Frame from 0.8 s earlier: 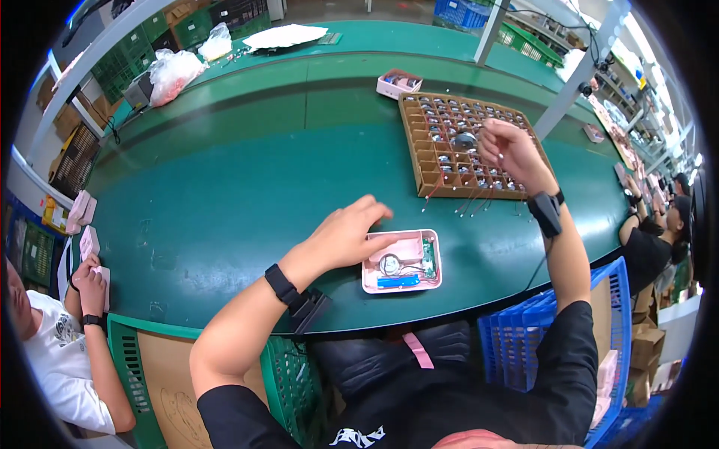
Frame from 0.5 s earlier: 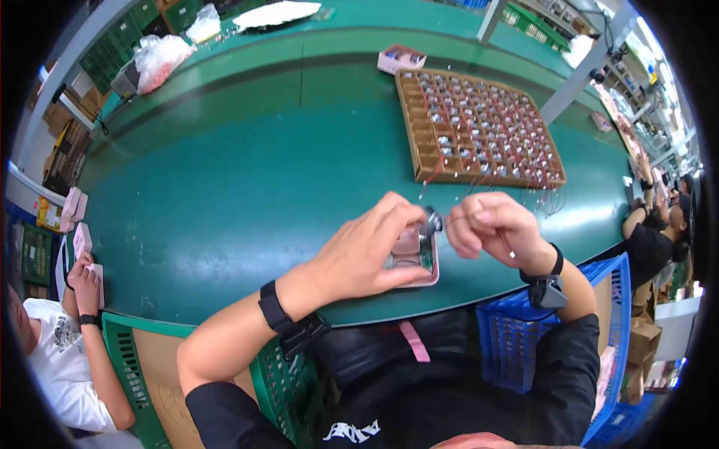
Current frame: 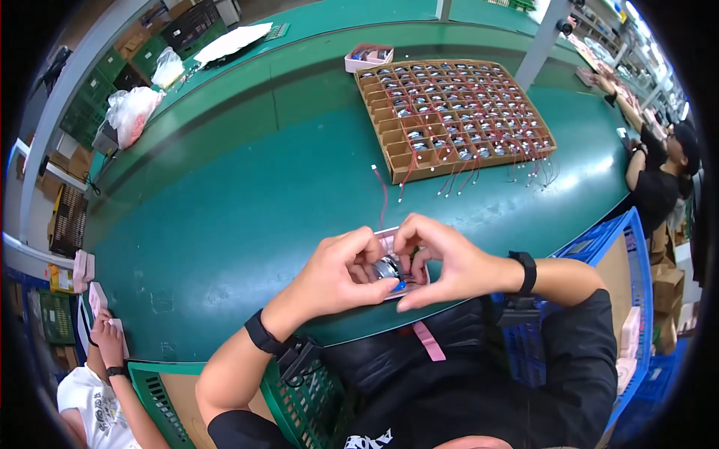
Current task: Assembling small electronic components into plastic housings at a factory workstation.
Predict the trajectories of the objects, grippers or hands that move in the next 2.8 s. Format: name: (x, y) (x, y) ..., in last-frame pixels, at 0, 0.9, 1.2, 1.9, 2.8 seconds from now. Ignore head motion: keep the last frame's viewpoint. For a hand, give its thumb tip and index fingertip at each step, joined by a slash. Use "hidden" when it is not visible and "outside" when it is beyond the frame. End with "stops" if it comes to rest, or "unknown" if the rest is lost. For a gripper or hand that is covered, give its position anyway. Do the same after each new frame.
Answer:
small round speaker with red and black wires: (386, 268) (356, 247) (358, 251) (360, 249) (364, 249)
left hand: (388, 286)/(373, 263) (351, 255)/(346, 247) (351, 258)/(349, 248) stops
right hand: (408, 278)/(407, 253) (404, 300)/(386, 234) (402, 300)/(384, 231) stops

